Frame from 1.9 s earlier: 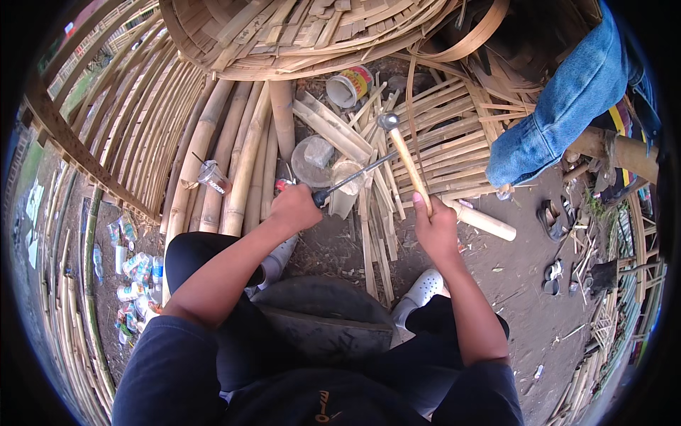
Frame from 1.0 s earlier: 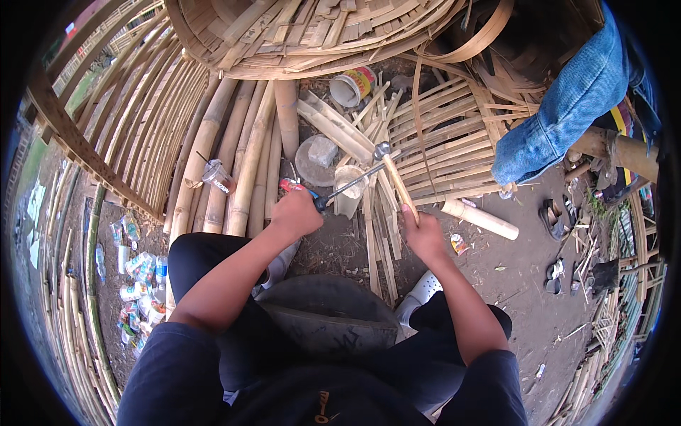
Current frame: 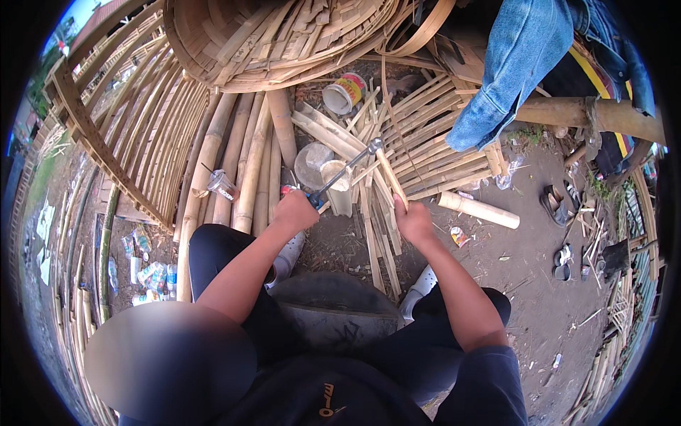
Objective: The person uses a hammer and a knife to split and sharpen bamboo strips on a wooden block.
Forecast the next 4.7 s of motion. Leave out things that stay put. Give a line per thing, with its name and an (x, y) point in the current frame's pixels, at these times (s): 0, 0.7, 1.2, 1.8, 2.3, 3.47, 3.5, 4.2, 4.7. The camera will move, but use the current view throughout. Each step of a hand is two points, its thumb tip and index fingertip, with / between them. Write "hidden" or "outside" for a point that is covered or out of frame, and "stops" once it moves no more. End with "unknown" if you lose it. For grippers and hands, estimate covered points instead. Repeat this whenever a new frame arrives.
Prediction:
ball-peen hammer with wooden handle: (389, 174) (390, 157) (389, 132) (395, 152) (387, 162) (397, 167) (398, 165) (419, 157) (395, 165)
long knife with black handle: (340, 175) (339, 170) (334, 163) (352, 179) (348, 167) stops
short thick bamboo segment: (337, 184) (341, 187) (337, 184) (353, 183) (349, 170) stops
left hand: (308, 208)/(301, 204) (314, 204)/(304, 200) (311, 199)/(300, 195) (309, 192)/(304, 187) (318, 190)/(307, 187) stops
right hand: (397, 199)/(405, 214) (399, 179)/(405, 204) (398, 158)/(407, 182) (411, 181)/(417, 188) (401, 188)/(411, 198) (406, 186)/(414, 197) (405, 189)/(413, 201) (410, 180)/(420, 183) (406, 192)/(416, 202)

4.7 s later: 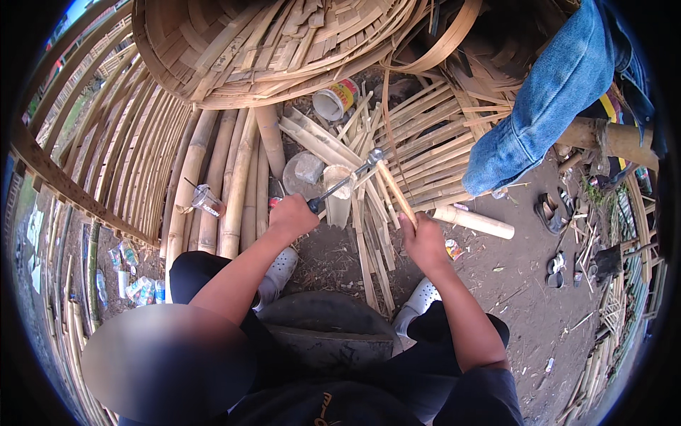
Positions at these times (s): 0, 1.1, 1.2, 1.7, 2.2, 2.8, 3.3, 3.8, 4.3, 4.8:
ball-peen hammer with wooden handle: (393, 186) (415, 159) (418, 157) (404, 170) (370, 196) (412, 174) (362, 193) (351, 203) (356, 197) (355, 193)
long knife with black handle: (340, 184) (346, 195) (349, 202) (347, 195) (346, 202) (356, 232) (362, 244) (352, 236) stops
short thick bamboo segment: (337, 192) (342, 204) (348, 212) (345, 208) (350, 215) (356, 230) (363, 242) (357, 239) stops
left hand: (307, 215)/(298, 212) (313, 227)/(303, 220) (316, 228)/(304, 219) (302, 210)/(297, 203) (309, 201)/(311, 197) (323, 229)/(305, 215) (337, 240)/(319, 226) (334, 238)/(316, 222) stops
right hand: (405, 216)/(414, 225) (420, 187)/(418, 208) (422, 187)/(420, 208) (413, 198)/(417, 213) (397, 217)/(417, 224) (417, 199)/(433, 214) (367, 229)/(389, 232) (360, 230)/(386, 237) (361, 222)/(385, 232) (362, 220)/(385, 228)

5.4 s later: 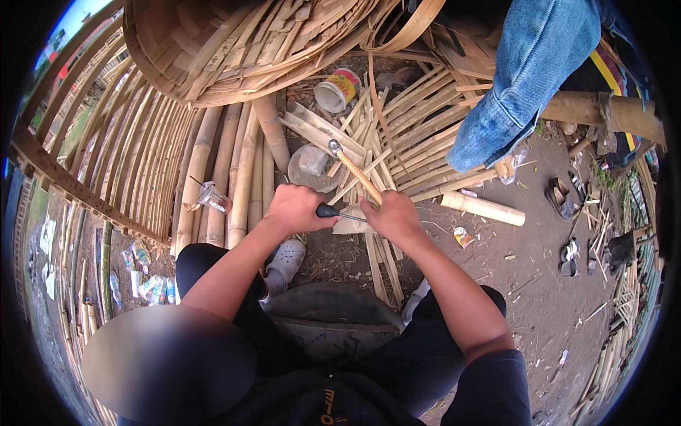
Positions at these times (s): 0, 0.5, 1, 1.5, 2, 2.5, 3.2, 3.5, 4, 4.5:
ball-peen hammer with wooden handle: (356, 173) (355, 171) (365, 160) (363, 146) (380, 174) (386, 178) (377, 185) (375, 184) (373, 179) (380, 189)
long knife with black handle: (351, 217) (350, 216) (342, 187) (338, 184) (338, 187) (337, 197) (334, 188) (332, 190) (334, 192) (337, 201)
short thick bamboo segment: (352, 222) (351, 220) (342, 194) (334, 193) (339, 187) (341, 197) (331, 196) (331, 196) (331, 196) (336, 201)
left hand: (335, 221)/(318, 211) (333, 220)/(315, 211) (322, 198)/(298, 202) (314, 228)/(301, 229) (337, 221)/(326, 226) (324, 231)/(311, 233) (316, 225)/(301, 228) (315, 225)/(299, 229) (317, 228)/(303, 229) (314, 231)/(302, 233)
right hand: (363, 202)/(384, 212) (362, 201)/(383, 212) (374, 187)/(389, 200) (372, 180)/(385, 188) (392, 205)/(400, 217) (400, 199)/(411, 225) (393, 204)/(409, 230) (389, 202)/(405, 229) (389, 197)/(405, 225) (390, 205)/(403, 226)

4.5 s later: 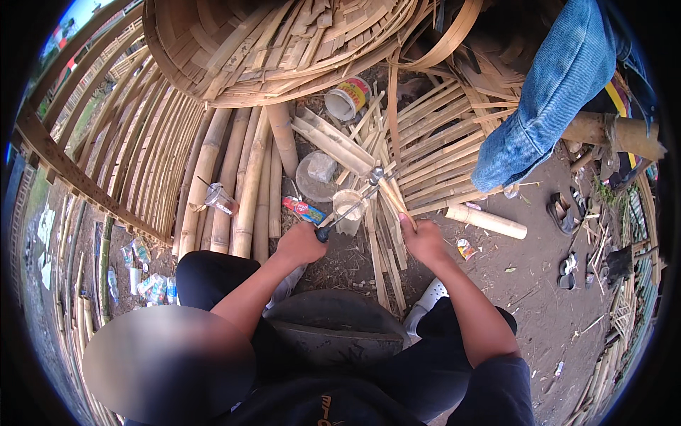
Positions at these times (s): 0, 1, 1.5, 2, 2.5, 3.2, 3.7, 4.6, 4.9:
ball-peen hammer with wooden handle: (392, 199) (394, 202) (385, 188) (390, 176) (383, 179) (371, 197) (360, 207) (352, 198) (353, 195)
long knife with black handle: (349, 210) (333, 177) (347, 198) (340, 214) (361, 225) (369, 232) (363, 237) (351, 233) (351, 232)
short thick bamboo segment: (348, 210) (331, 198) (342, 203) (339, 217) (363, 229) (369, 235) (364, 238) (355, 235) (354, 234)
left hand: (324, 239)/(312, 239) (318, 230)/(309, 232) (319, 233)/(308, 227) (305, 236)/(297, 223) (325, 224)/(327, 218) (344, 239)/(334, 227) (340, 242)/(330, 227) (336, 243)/(318, 226) (339, 242)/(316, 230)
right hand: (401, 216)/(412, 237) (401, 219)/(409, 238) (395, 210)/(406, 235) (402, 202)/(412, 233) (384, 212)/(405, 222) (378, 220)/(407, 229) (373, 227)/(401, 229) (365, 219)/(390, 225) (366, 216)/(389, 221)

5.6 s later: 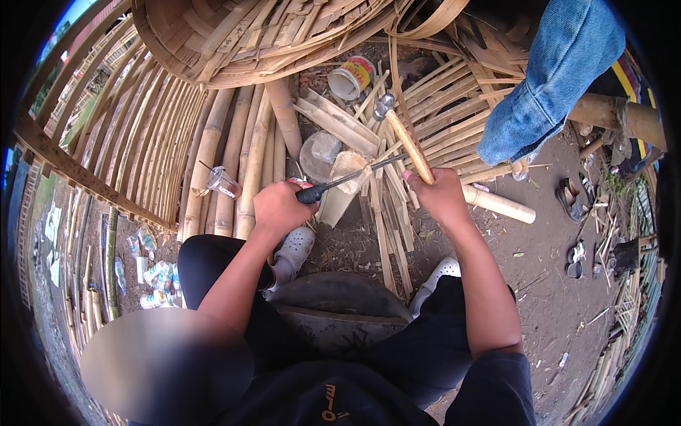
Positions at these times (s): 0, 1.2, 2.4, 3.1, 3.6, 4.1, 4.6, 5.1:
ball-peen hammer with wooden handle: (406, 141) (403, 173) (412, 152) (396, 173) (411, 175) (393, 171) (385, 170) (393, 168)
long knife with black handle: (343, 179) (348, 183) (353, 190) (351, 184) (325, 169) (348, 177) (349, 189) (347, 194)
short thick bamboo segment: (344, 185) (347, 186) (347, 191) (345, 189) (325, 188) (339, 188) (341, 194) (341, 194)
left hand: (316, 205)/(299, 199) (333, 221)/(315, 225) (341, 234)/(329, 238) (342, 233)/(331, 237) (333, 225)/(327, 233) (328, 227)/(320, 229) (329, 233)/(321, 231) (328, 236)/(321, 237)
right hand: (407, 175)/(418, 191) (413, 194)/(427, 215) (422, 177)/(432, 194) (408, 186)/(425, 197) (421, 188)/(436, 203) (405, 185)/(425, 201) (392, 187)/(411, 200) (405, 185)/(423, 203)

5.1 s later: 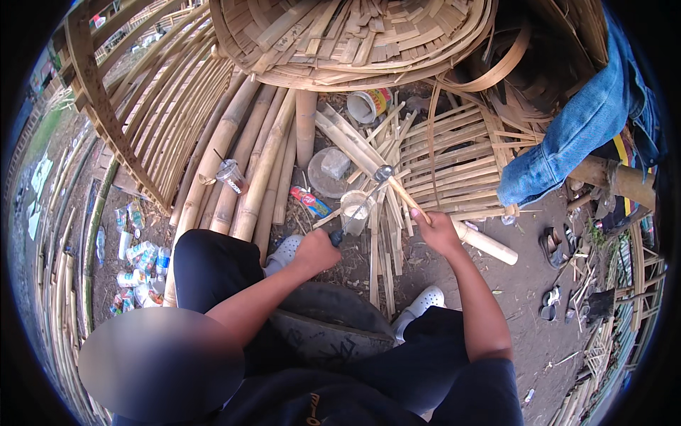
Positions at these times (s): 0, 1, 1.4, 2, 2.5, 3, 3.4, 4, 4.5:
ball-peen hammer with wooden handle: (403, 195) (403, 203) (405, 214) (401, 245) (439, 195) (504, 233) (404, 202) (501, 223) (438, 188)
long knife with black handle: (356, 211) (357, 209) (360, 211) (365, 220) (367, 209) (366, 218) (376, 237) (371, 212) (379, 221)
short thick bamboo segment: (354, 211) (354, 211) (354, 211) (365, 215) (364, 210) (365, 213) (376, 228) (366, 215) (376, 219)
left hand: (332, 247)/(324, 247) (333, 247)/(324, 246) (335, 248)/(326, 247) (338, 251)/(329, 250) (339, 245)/(330, 244) (338, 251)/(330, 250) (341, 263)/(334, 258) (338, 250)/(330, 247) (340, 254)/(334, 250)
right hand: (412, 212)/(424, 230) (405, 225)/(417, 242) (404, 234)/(414, 247) (397, 257)/(405, 267) (425, 215)/(433, 235) (463, 206)/(461, 231) (409, 225)/(417, 243) (467, 228)/(458, 230) (438, 216)/(441, 228)

